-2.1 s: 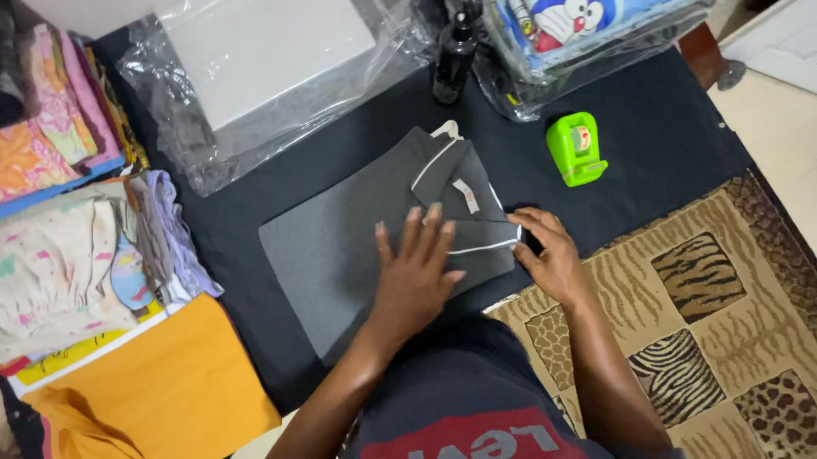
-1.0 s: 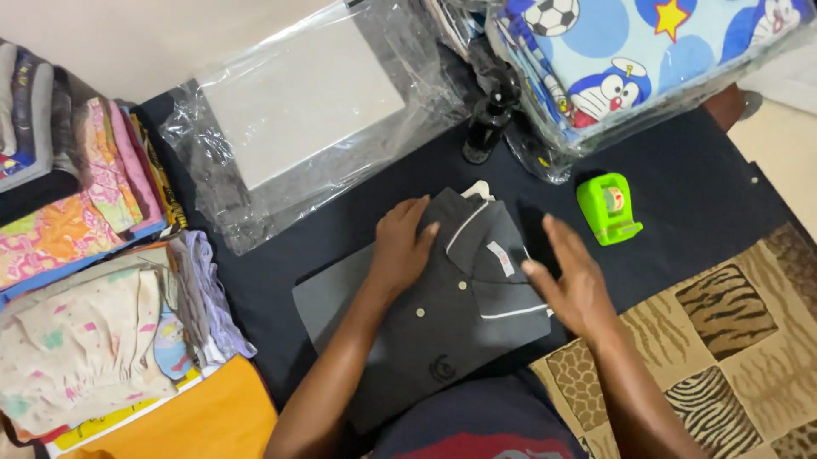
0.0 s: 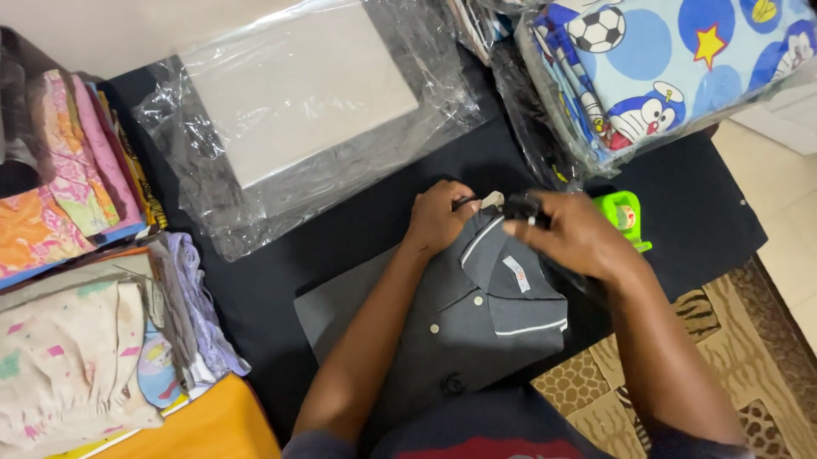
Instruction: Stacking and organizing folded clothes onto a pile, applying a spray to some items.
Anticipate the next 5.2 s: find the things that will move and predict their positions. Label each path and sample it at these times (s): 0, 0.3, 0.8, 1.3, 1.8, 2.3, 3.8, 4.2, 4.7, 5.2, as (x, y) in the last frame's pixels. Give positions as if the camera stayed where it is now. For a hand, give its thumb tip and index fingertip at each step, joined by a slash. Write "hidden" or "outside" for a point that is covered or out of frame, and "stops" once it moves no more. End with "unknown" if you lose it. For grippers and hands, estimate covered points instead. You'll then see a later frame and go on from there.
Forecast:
black spray bottle: (555, 242) (553, 281) (524, 275) (484, 260) (417, 277) (488, 371) (600, 273) (544, 152) (524, 131) (529, 135)
left hand: (478, 204)/(469, 197) (478, 203)/(468, 203) (449, 193)/(445, 192) (330, 302)/(318, 301) (312, 300)/(303, 306) (305, 303)/(299, 304) (413, 306)/(396, 285) (487, 311)/(466, 277) stops
right hand: (508, 233)/(516, 218) (517, 267)/(527, 258) (484, 285)/(484, 261) (428, 305)/(445, 290) (355, 346)/(365, 318) (431, 442)/(430, 416) (637, 292)/(632, 278) (575, 154)/(586, 141) (538, 117)/(559, 102) (516, 245)/(582, 199)

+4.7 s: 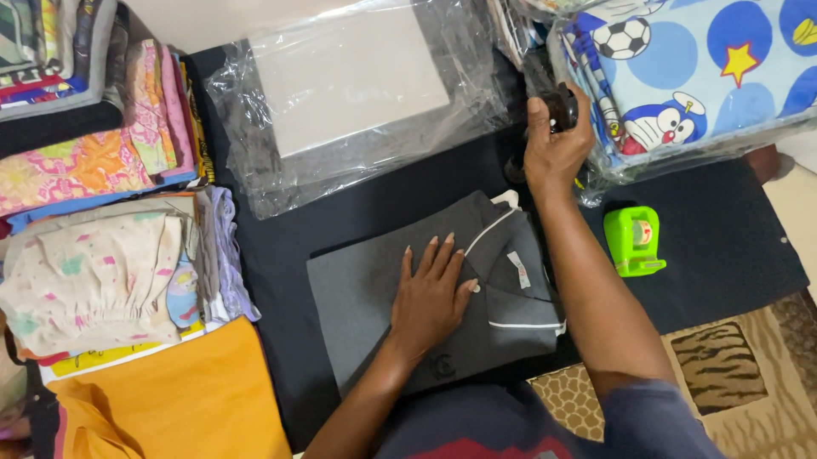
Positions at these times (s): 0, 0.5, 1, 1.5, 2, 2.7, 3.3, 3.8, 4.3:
folded orange printed T-shirt: (172, 402) (172, 402) (172, 402) (172, 402) (172, 402) (120, 442) (146, 438) (394, 334) (445, 305)
left hand: (473, 282)/(459, 252) (474, 282)/(461, 250) (425, 290)/(388, 255) (339, 310)/(302, 293) (278, 374)/(224, 367) (151, 431)/(163, 401) outside (229, 358)/(264, 328) (342, 339)/(342, 300)
right hand: (534, 96)/(557, 84) (495, 210)/(557, 167) (444, 271)/(462, 224) (440, 258)/(452, 218) (378, 306)/(374, 277) (252, 389)/(246, 373) (329, 336)/(270, 343) (513, 331)/(498, 265) (523, 289)/(503, 233)

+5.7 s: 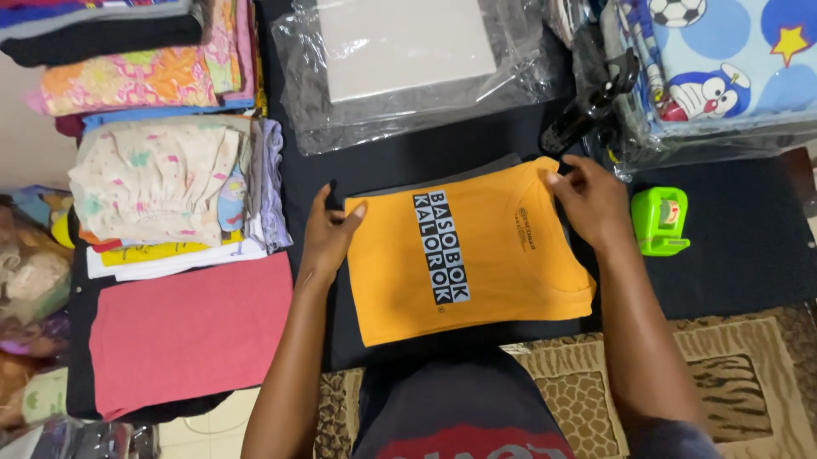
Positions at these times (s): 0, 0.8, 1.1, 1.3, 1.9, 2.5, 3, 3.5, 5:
left hand: (364, 210)/(327, 186) (387, 214)/(375, 179) (428, 227)/(407, 196) (428, 225)/(403, 193) (441, 271)/(416, 232) (413, 294)/(377, 254) (423, 224)/(401, 196) (404, 212)/(370, 188) (376, 245)/(340, 227)
right hand: (547, 177)/(567, 159) (486, 199)/(504, 166) (460, 230)/(481, 190) (514, 197)/(532, 167) (442, 272)/(463, 227) (519, 244)/(542, 208) (455, 216)/(470, 183) (529, 183)/(547, 159) (602, 91)/(673, 45)

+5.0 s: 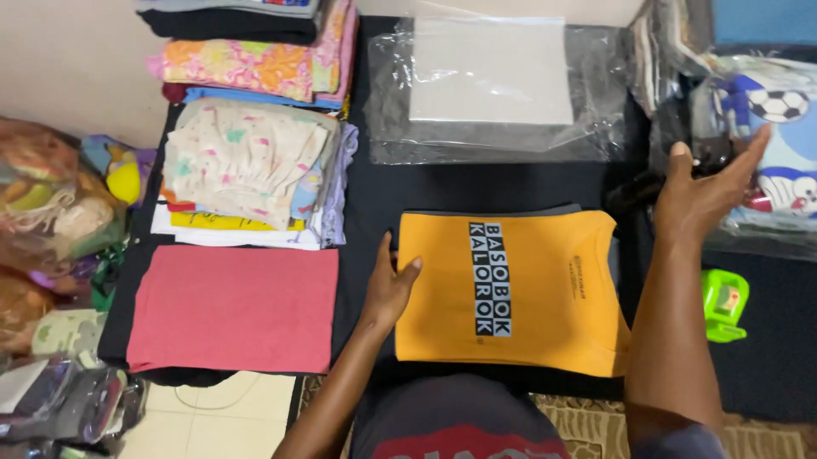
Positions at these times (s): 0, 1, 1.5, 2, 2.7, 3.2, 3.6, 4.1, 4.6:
black spray bottle: (651, 182) (551, 216) (645, 253) (655, 311) (565, 367) (487, 366) (489, 365) (534, 380) (569, 403)
left hand: (418, 258)/(385, 232) (411, 212)/(402, 207) (416, 205)/(407, 205) (418, 204)/(409, 205) (400, 223)/(392, 213) (414, 292)/(395, 270) (414, 295)/(393, 275) (420, 298)/(393, 272) (562, 286)/(554, 240)
right hand: (676, 159)/(760, 130) (465, 223)/(478, 213) (548, 224)/(563, 216) (559, 282)/(579, 275) (494, 334)/(505, 323) (415, 339)/(425, 329) (429, 334)/(441, 324) (522, 333)/(528, 330) (588, 342)/(594, 339)

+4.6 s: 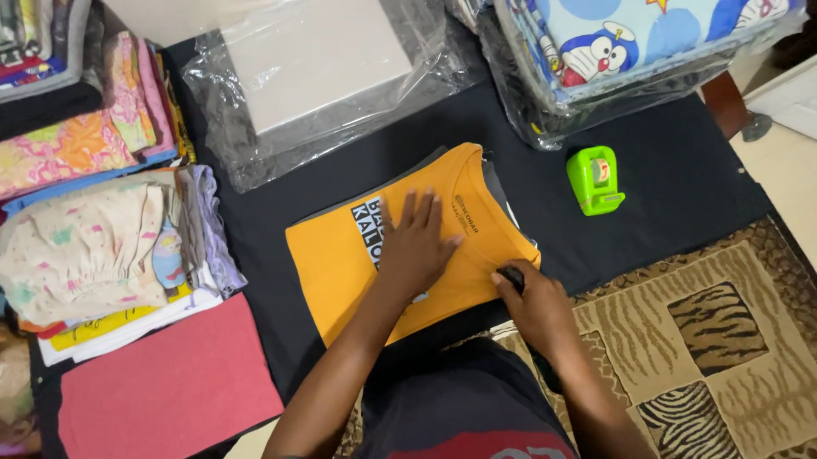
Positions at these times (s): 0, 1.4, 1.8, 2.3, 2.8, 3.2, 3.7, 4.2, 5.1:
black spray bottle: (536, 325) (512, 89) (505, 82) stops
folded pink Nike garment: (168, 388) (168, 388) (168, 388) (168, 388) (168, 388) (168, 388) (168, 388) (163, 399) (351, 261)
left hand: (458, 235)/(433, 196) (497, 199)/(478, 153) (498, 196)/(478, 151) (492, 183)/(477, 143) (396, 250)/(363, 213) (349, 300)/(300, 268) (255, 350)/(217, 341) (212, 359)/(201, 340) (208, 292)/(226, 274)
right hand: (495, 275)/(505, 267) (478, 32)/(491, 13) (475, 87)/(533, 29) (468, 225)/(503, 189) (430, 233)/(432, 186) (443, 210)/(460, 184) (407, 227)/(415, 211) (336, 289)/(328, 269) (489, 239)/(458, 201)

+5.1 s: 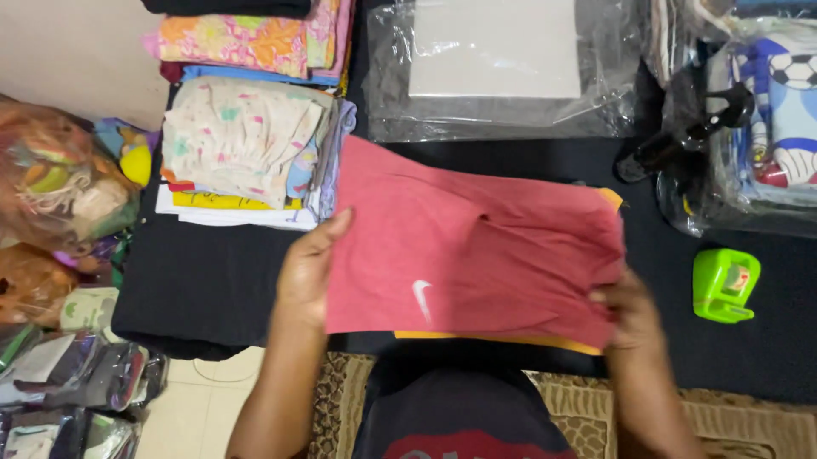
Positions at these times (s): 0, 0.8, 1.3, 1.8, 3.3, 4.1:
folded pink Nike garment: (472, 252) (521, 268) (520, 269) (517, 266) (530, 267) (526, 274)
left hand: (342, 216)/(359, 208) (420, 279)/(391, 218) (418, 301)/(396, 225) (429, 207)/(426, 190) (536, 229)/(544, 213) (497, 246)/(490, 216)
right hand: (601, 298)/(582, 246) (623, 303)/(628, 250) (625, 259)/(637, 222) (630, 233)/(627, 215) (633, 208)/(636, 202) (602, 202)/(608, 182)

